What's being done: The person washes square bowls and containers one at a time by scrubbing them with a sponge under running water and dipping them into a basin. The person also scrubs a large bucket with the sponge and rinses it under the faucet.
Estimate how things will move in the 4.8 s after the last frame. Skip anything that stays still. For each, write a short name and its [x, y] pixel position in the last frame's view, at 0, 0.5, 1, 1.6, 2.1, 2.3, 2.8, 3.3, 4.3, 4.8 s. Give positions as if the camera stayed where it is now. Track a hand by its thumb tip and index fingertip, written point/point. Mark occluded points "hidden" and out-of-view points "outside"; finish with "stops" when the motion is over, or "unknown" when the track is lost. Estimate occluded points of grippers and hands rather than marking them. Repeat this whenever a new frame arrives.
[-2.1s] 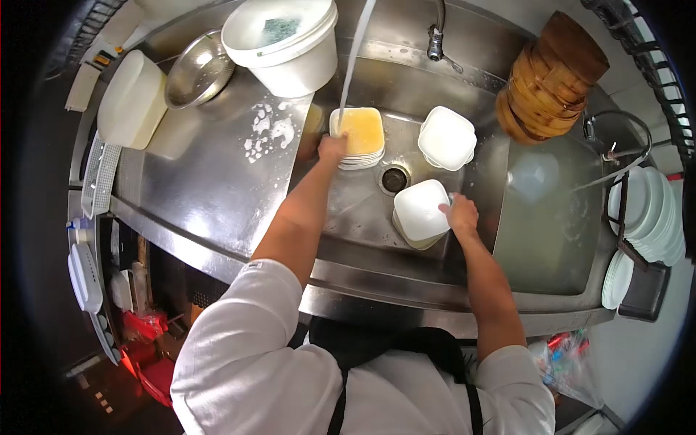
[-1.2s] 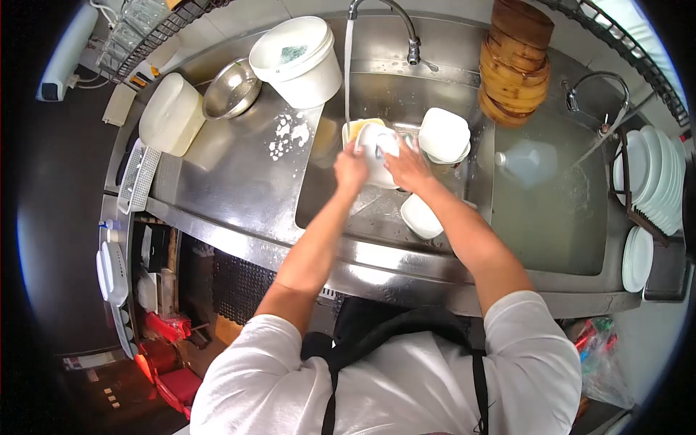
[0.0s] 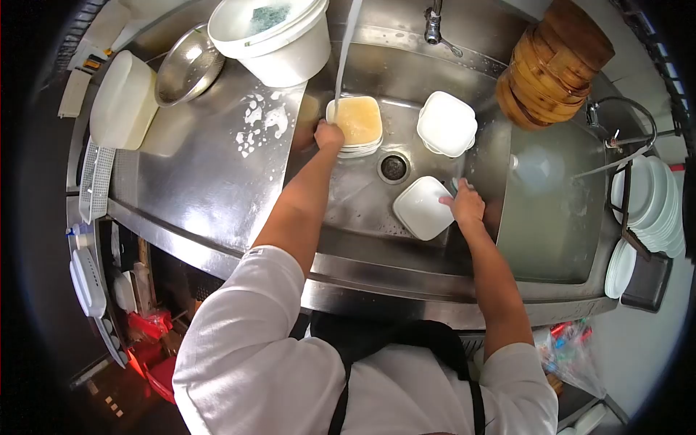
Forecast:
green and blue sponge: [456, 185] [432, 146] [400, 155] [454, 169] [453, 178] [330, 70] [343, 96] [350, 110] [461, 167] [455, 180]
white square bowl: [356, 121] [356, 120] [389, 146] [413, 176] [428, 209] [421, 216] [421, 216] [421, 216] [421, 216] hidden
white square bowl: hidden hidden [372, 171] [372, 171] [345, 122] [338, 120] [314, 119] [342, 135] [431, 200] [423, 205]
left hand: [333, 123]/[327, 122] [331, 116]/[332, 98] [358, 151]/[352, 137] [393, 177]/[385, 175] [339, 122]/[330, 122] [332, 118]/[333, 115] [336, 119]/[329, 107] [333, 127]/[329, 118] [409, 180]/[390, 166] [341, 128]/[331, 120]
right hand: [446, 197]/[459, 184] [422, 145]/[431, 144] [381, 184]/[374, 177] [440, 183]/[455, 163] [442, 185]/[456, 175] [323, 58]/[333, 49] [281, 39]/[287, 30] [349, 134]/[348, 115] [452, 182]/[463, 164] [449, 192]/[462, 180]

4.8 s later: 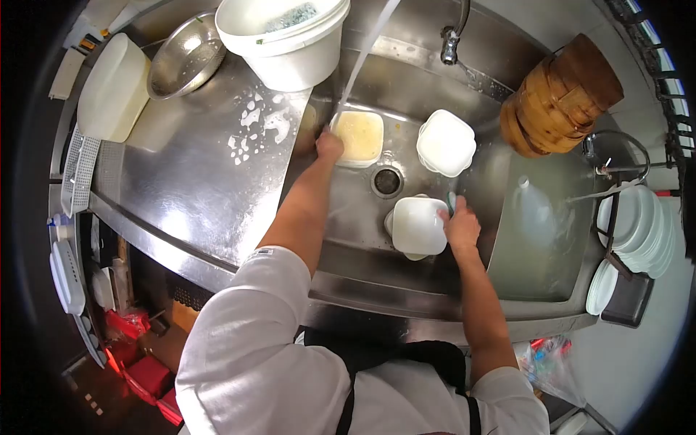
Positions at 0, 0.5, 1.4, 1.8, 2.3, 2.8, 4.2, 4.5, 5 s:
green and blue sponge: [452, 201] [391, 133] [453, 174] [454, 219] [460, 227] [464, 213] [384, 114] [365, 110] [373, 121]
white square bowl: [358, 136] [371, 151] [415, 178] [419, 225] stops
white square bowl: hidden hidden [359, 140] [359, 140] [359, 140] [359, 140] [346, 116] [375, 118] [357, 135]
left hand: [338, 137]/[327, 128] [353, 140]/[350, 122] [393, 168]/[382, 167] [407, 204]/[389, 196] [427, 204]/[425, 189] [345, 142]/[325, 142] [329, 119]/[320, 103] [346, 120]/[343, 104] [340, 135]/[331, 129]
right hand: [446, 212]/[459, 201] [382, 136]/[391, 131] [445, 187]/[435, 165] [441, 224]/[457, 215] [460, 217]/[458, 224] [455, 215]/[468, 205] [379, 120]/[392, 108] [358, 119]/[363, 105] [355, 142]/[366, 114]

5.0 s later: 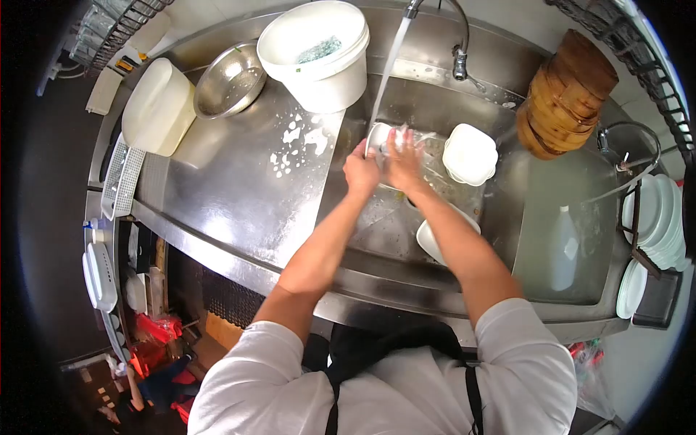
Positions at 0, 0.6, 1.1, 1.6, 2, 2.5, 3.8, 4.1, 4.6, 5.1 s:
green and blue sponge: [400, 137] [435, 133] [496, 176] [501, 173] [491, 178] [463, 178] [401, 204] [434, 210] [481, 219] [480, 212]
white square bowl: [387, 150] [413, 175] [460, 169] [470, 153] stops
white square bowl: [392, 167] [392, 167] [392, 167] [392, 167] [399, 149] [391, 133] [413, 191] [444, 199] [455, 242] [445, 233]
left hand: [371, 150]/[363, 145] [398, 172]/[402, 168] [426, 176]/[413, 170] [373, 147]/[367, 144] [371, 146]/[370, 147] [372, 144]/[369, 130] [377, 173]/[380, 164] [429, 182]/[425, 175] [398, 181]/[378, 173] [370, 159]/[368, 162]
right hand: [385, 157]/[394, 131] [442, 139]/[428, 130] [481, 180]/[494, 175] [488, 169]/[506, 171] [478, 175]/[494, 171] [464, 172]/[464, 174] [407, 219]/[397, 211] [467, 171]/[445, 162] [477, 230]/[485, 214] [469, 219]/[486, 204]

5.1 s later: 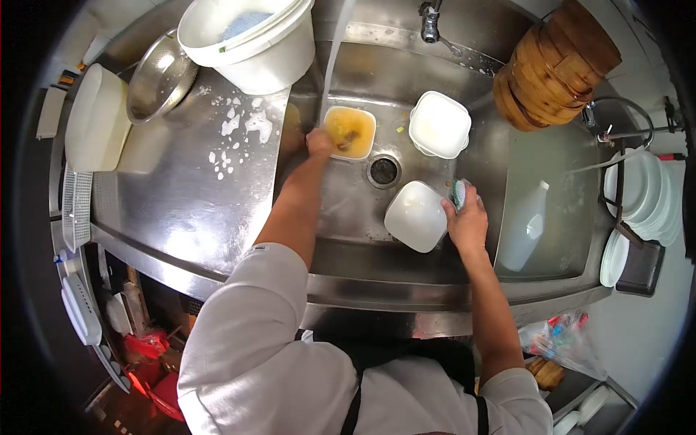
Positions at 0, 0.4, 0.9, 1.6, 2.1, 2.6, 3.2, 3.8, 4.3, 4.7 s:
green and blue sponge: [458, 195] [454, 194] [457, 200] [463, 211] [440, 188] [350, 146] [386, 150] [391, 159] [395, 167] [348, 153]
white square bowl: [349, 132] [350, 134] [348, 132] [350, 127] [342, 135] [373, 163] [355, 179] [344, 215] stops
white square bowl: hidden hidden hidden hidden [353, 125] [353, 125] [353, 125] [353, 129] [327, 126] [343, 133]
left hand: [326, 136]/[324, 139] [331, 139]/[318, 136] [341, 160]/[339, 162] [332, 141]/[334, 141] [329, 141]/[318, 117] [340, 158]/[338, 142] [331, 183]/[318, 175] [334, 136]/[325, 132] [318, 136]/[315, 121] [317, 135]/[310, 119]
right hand: [446, 202]/[464, 185] [440, 201]/[458, 183] [443, 205]/[460, 188] [450, 216]/[469, 200] [438, 180]/[438, 180] [342, 173]/[334, 145] [377, 168]/[379, 144] [340, 202]/[344, 181] [384, 171]/[395, 159] [349, 174]/[342, 152]

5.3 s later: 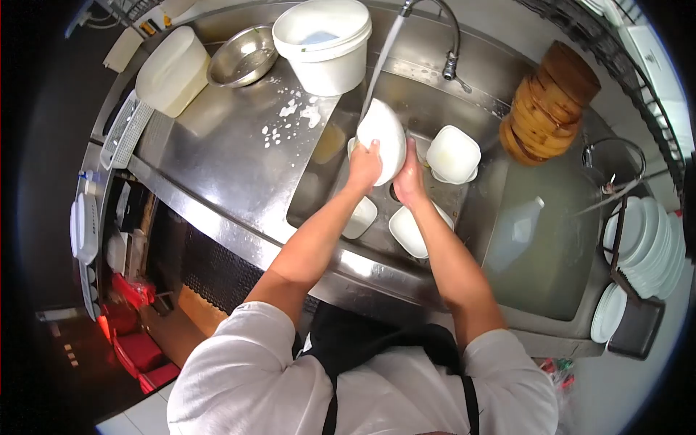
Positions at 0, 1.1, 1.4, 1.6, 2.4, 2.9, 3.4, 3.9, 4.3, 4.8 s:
green and blue sponge: hidden [396, 162] [373, 137] [389, 139] [404, 163] [368, 183] [408, 151] [383, 163] [379, 170] [375, 178]
white square bowl: [382, 141] [357, 215] [357, 215] [357, 215] [357, 215] hidden hidden hidden hidden hidden
white square bowl: [352, 148] [356, 133] [385, 145] [395, 150] [380, 179] [357, 207] [355, 213] [355, 213] [355, 213] hidden
white square bowl: hidden [369, 145] [369, 145] [369, 145] [369, 145] [370, 151] [367, 139] [383, 145] [391, 139] [356, 201]
left hand: [373, 144]/[371, 147] [354, 145]/[353, 129] [362, 140]/[358, 129] [366, 141]/[364, 130] [358, 167]/[351, 164] [363, 157]/[352, 156] [359, 141]/[356, 127] [362, 135]/[360, 126] [383, 137]/[378, 135] [364, 150]/[355, 157]
right hand: [411, 142]/[399, 135] [387, 161]/[397, 162] [371, 145]/[372, 138] [381, 161]/[382, 151] [402, 174]/[407, 161] [362, 195]/[373, 186] [403, 146]/[412, 147] [379, 171]/[375, 166] [419, 139]/[404, 130] [380, 180]/[381, 181]

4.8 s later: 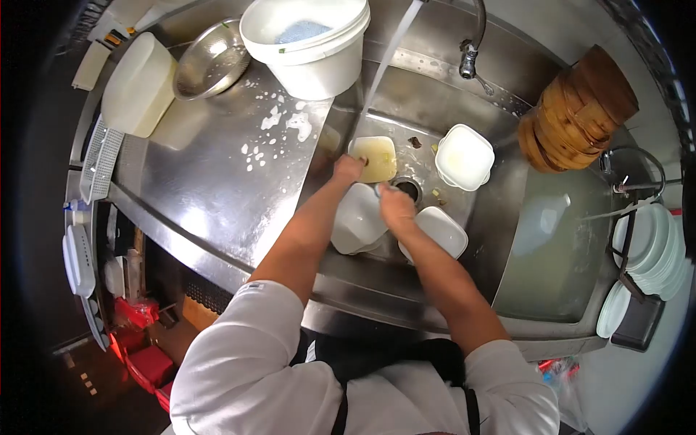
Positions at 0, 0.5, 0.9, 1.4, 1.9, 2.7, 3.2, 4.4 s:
green and blue sponge: [380, 189] [374, 195] [431, 170] hidden hidden [378, 174] [321, 70] [332, 18]
white square bowl: [439, 234] [439, 234] [439, 234] [439, 234] [439, 234] [439, 234] [439, 234] [428, 243]
white square bowl: [373, 159] [378, 158] [360, 144] [403, 152] [405, 145] [354, 220] stops
left hand: [364, 154]/[352, 161] [360, 154]/[355, 150] [357, 155]/[350, 136] [370, 142]/[370, 133] [397, 149]/[390, 150] [355, 183]/[348, 174] [333, 76]/[307, 55] [427, 196]/[438, 218]
right hand: [385, 193]/[386, 192] [370, 206]/[381, 193] [423, 170]/[430, 168] [387, 168]/[384, 157] [443, 168]/[430, 149] [372, 164]/[382, 162] [490, 81]/[480, 77] [465, 224]/[441, 224]

